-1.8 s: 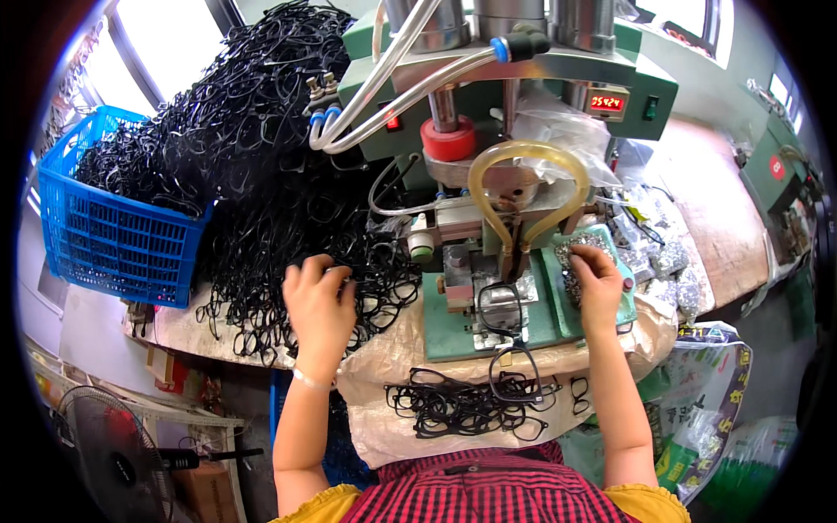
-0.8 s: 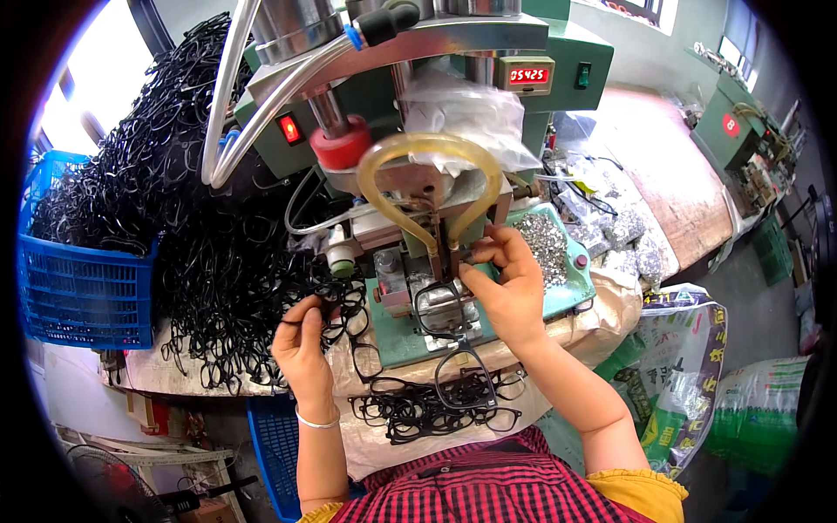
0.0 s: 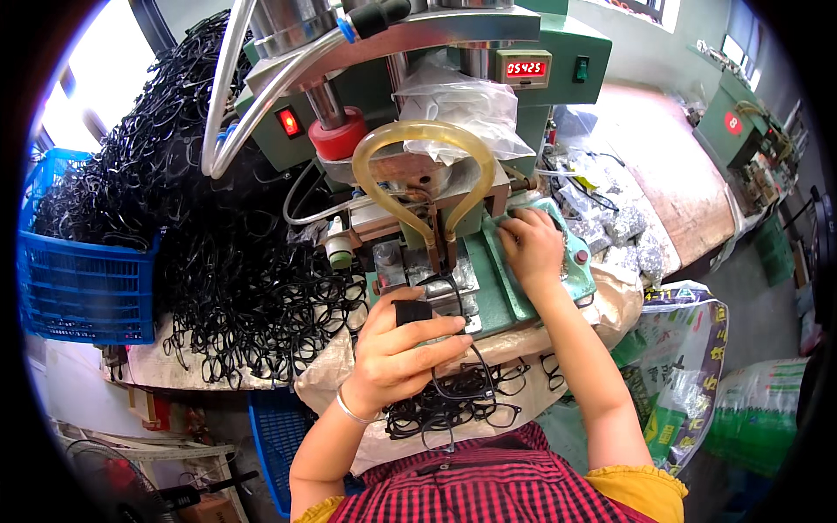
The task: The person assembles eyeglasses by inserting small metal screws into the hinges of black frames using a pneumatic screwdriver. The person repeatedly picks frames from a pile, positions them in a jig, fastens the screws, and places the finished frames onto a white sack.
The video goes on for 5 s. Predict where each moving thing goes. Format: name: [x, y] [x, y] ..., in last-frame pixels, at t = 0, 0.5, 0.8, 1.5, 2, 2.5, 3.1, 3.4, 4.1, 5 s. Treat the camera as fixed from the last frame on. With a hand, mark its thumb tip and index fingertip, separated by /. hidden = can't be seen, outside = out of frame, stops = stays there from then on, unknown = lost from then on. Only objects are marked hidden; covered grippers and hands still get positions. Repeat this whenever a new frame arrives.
black eyeglass frame: hidden hidden [344, 332] [326, 317] [452, 336] [453, 342] [453, 342] [453, 342] hidden hidden
black eyeglass frame: hidden hidden hidden hidden hidden hidden [310, 286] [316, 294] [464, 470] [292, 273]
left hand: [454, 354]/[465, 339] [324, 346]/[324, 338] [354, 338]/[352, 332] [316, 314]/[316, 306] [449, 355]/[462, 345] [391, 413]/[379, 401] [301, 294]/[298, 280] [292, 281]/[304, 282] [465, 478]/[474, 459] [317, 278]/[308, 273]
right hand: [506, 231]/[509, 227] [538, 245]/[540, 238] [537, 262]/[535, 252] [460, 269]/[477, 228] [542, 255]/[549, 241] [537, 255]/[538, 249] [564, 281]/[567, 275] [524, 270]/[525, 258] [535, 257]/[532, 248] [444, 271]/[471, 223]

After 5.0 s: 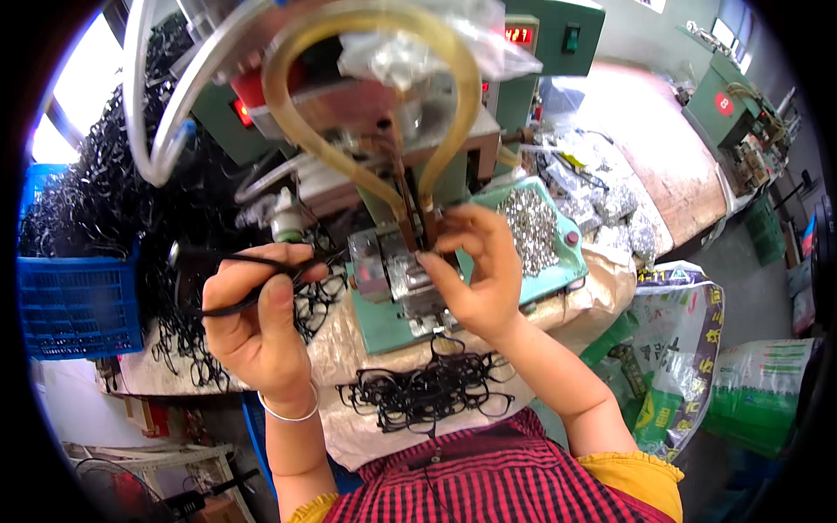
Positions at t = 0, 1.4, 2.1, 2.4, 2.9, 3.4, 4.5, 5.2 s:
black eyeglass frame: [255, 277] [436, 335] [436, 335] [436, 335] hidden hidden hidden hidden
black eyeglass frame: hidden hidden hidden hidden hidden [321, 296] [228, 263] [391, 395]
left hand: [281, 281]/[273, 276] [259, 242]/[202, 222] [264, 264]/[259, 253] [279, 281]/[259, 271] [267, 255]/[269, 275] [326, 324]/[323, 313] [197, 226]/[255, 229] [384, 347]/[403, 380]
right hand: [425, 260]/[452, 207] [527, 245]/[526, 234] [486, 257]/[483, 244] [447, 252]/[462, 209] [425, 257]/[436, 202] [528, 238]/[532, 232] [427, 261]/[446, 211] [417, 304]/[413, 294]

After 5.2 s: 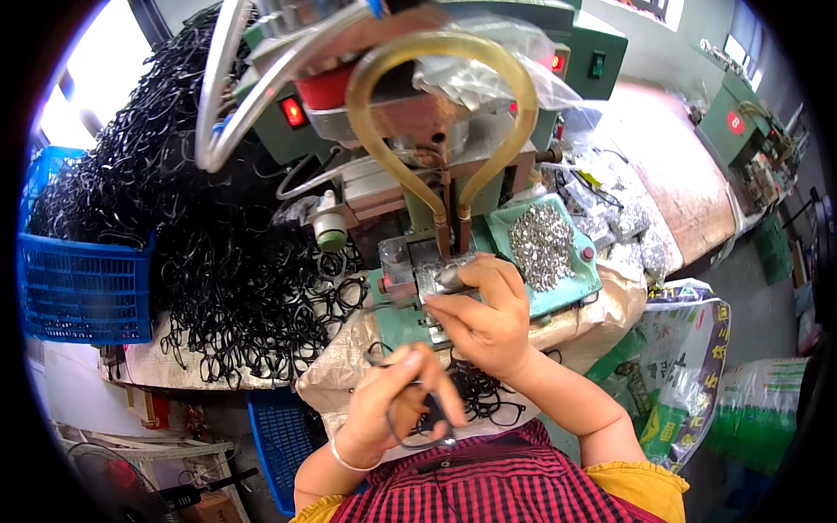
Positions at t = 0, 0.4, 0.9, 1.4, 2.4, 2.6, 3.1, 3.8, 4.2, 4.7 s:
black eyeglass frame: [409, 396] [481, 336] [491, 329] [491, 329] hidden hidden hidden hidden hidden hidden
black eyeglass frame: hidden hidden hidden hidden [275, 297] [274, 291] [415, 387] [458, 344] stops
left hand: [411, 347]/[427, 380] [478, 313]/[492, 339] [354, 275]/[309, 254] [278, 301]/[271, 284] [247, 272]/[293, 268] [248, 248]/[290, 246] [403, 331]/[424, 344] [427, 368]/[438, 393] [381, 453]/[385, 469] [374, 436]/[364, 441]
right hand: [441, 308]/[439, 298] [581, 239]/[579, 232] [556, 250]/[556, 237] [542, 258]/[542, 250] [451, 264]/[468, 215] [453, 263]/[467, 216] [534, 271]/[538, 249] [557, 241]/[556, 236] [552, 265]/[550, 259] [571, 251]/[568, 243]

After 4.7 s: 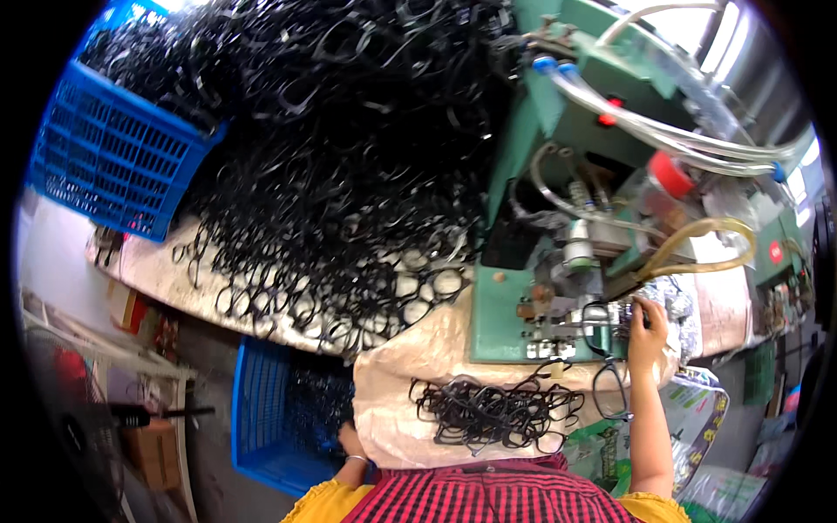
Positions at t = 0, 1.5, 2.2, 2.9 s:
black eyeglass frame: hidden [526, 255] [574, 361] [575, 362]
left hand: [362, 423]/[349, 425] [563, 261]/[540, 211] [589, 346]/[595, 357] [420, 361]/[418, 354]
right hand: [638, 307]/[638, 300] [590, 299]/[601, 261] [625, 308]/[631, 306] [650, 306]/[648, 296]

